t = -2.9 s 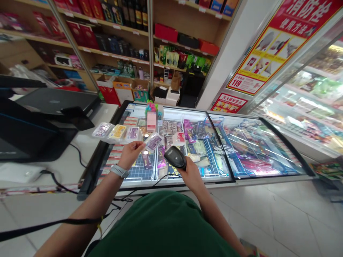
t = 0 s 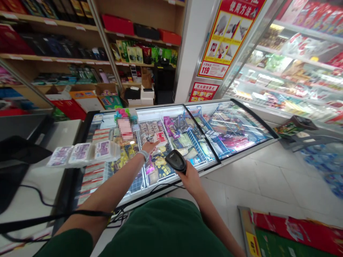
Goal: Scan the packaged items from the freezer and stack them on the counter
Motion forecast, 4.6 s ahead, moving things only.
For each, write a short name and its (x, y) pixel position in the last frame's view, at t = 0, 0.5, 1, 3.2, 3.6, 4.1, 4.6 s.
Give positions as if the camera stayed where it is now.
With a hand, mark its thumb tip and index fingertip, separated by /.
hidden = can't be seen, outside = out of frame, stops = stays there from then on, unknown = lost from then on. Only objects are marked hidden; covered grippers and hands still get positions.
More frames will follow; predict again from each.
black handheld barcode scanner: (176, 161) (175, 162) (168, 160) (152, 162) (157, 158) (178, 159) (182, 160)
clear packet with red label: (160, 137) (160, 138) (147, 145) (101, 148) stops
right hand: (178, 170)/(180, 165) (178, 170)/(180, 166) (171, 169)/(172, 164) (157, 170)/(158, 165) (162, 167)/(163, 162) (180, 168)/(182, 164) (183, 169)/(185, 164)

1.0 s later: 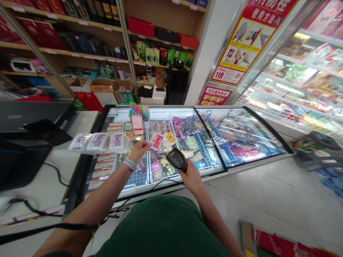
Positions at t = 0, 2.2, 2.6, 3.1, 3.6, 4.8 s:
black handheld barcode scanner: (177, 159) (162, 158) (167, 156) (187, 159) (191, 161) (164, 162)
clear packet with red label: (158, 141) (116, 139) stops
clear packet with yellow label: (170, 137) (170, 137) (170, 137) (170, 137) hidden (141, 151)
left hand: (153, 144)/(150, 148) (112, 145)/(110, 151) (128, 151)/(130, 156) (170, 141)/(164, 145) unknown
right hand: (179, 168)/(181, 164) (166, 167)/(167, 162) (171, 165)/(172, 160) (187, 168)/(190, 165) (191, 170)/(193, 165) (173, 170)/(169, 162)

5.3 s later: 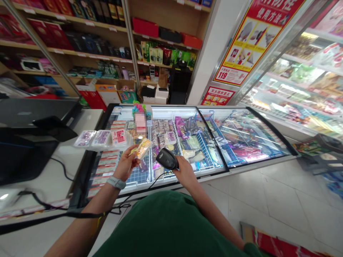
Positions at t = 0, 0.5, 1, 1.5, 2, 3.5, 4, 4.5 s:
black handheld barcode scanner: (167, 159) (168, 159) (168, 159) (168, 158) (167, 158) (161, 159) (171, 155) (184, 162)
clear packet with yellow label: (143, 148) (145, 148) (146, 154) (146, 148) (142, 145) hidden (84, 137) (84, 137)
left hand: (139, 153)/(138, 146) (143, 158)/(142, 149) (141, 153)/(140, 155) (145, 155)/(142, 156) (143, 153)/(140, 153) unknown
right hand: (175, 168)/(172, 159) (175, 167)/(173, 161) (176, 167)/(173, 161) (175, 167)/(173, 160) (175, 167)/(172, 160) (169, 167)/(166, 160) (175, 164)/(176, 158) (187, 171)/(188, 166)

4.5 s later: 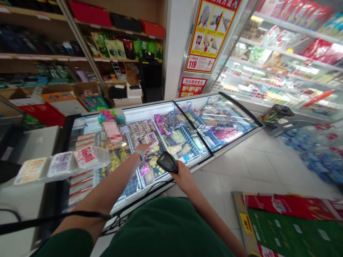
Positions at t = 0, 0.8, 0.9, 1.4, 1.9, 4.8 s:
black handheld barcode scanner: (167, 163) (142, 174) (135, 179) (126, 168) (126, 169) (165, 157)
clear packet with purple label: (152, 138) (127, 152) (118, 158) (94, 163) (96, 165) (54, 164)
left hand: (155, 143)/(150, 147) (124, 160)/(122, 161) (116, 165)/(114, 166) (90, 173)/(90, 172) (88, 176)/(87, 174) (148, 141)/(148, 142)
right hand: (172, 171)/(172, 166) (151, 174)/(146, 171) (145, 177)/(140, 175) (139, 173)/(132, 167) (141, 173)/(133, 168) (169, 166)/(169, 160)

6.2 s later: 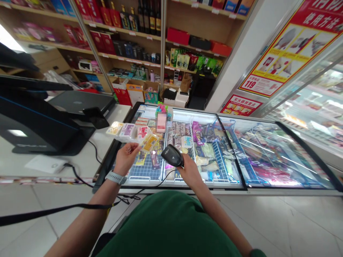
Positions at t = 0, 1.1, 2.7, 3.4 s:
black handheld barcode scanner: (172, 156) (173, 156) (194, 164) (184, 159)
clear packet with yellow label: (150, 142) (144, 132) stops
clear packet with blue label: (186, 141) (186, 141) hidden (174, 144)
left hand: (142, 148)/(139, 147) (138, 136)/(137, 138) unknown
right hand: (180, 165)/(177, 158) (180, 165)/(178, 158) (200, 176)/(199, 168) (190, 170)/(189, 163)

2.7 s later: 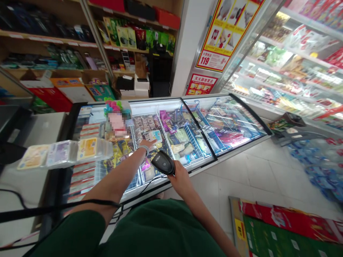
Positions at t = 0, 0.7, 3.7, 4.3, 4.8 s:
black handheld barcode scanner: (163, 163) (151, 163) (146, 164) (163, 162) (154, 163)
clear packet with blue label: hidden (134, 150) (29, 157) stops
clear packet with blue label: hidden (152, 138) (152, 138) (156, 133) (144, 141)
right hand: (172, 173)/(169, 166) (160, 171)/(157, 165) (156, 172)/(152, 165) (171, 174)/(169, 166) (163, 172)/(160, 165)

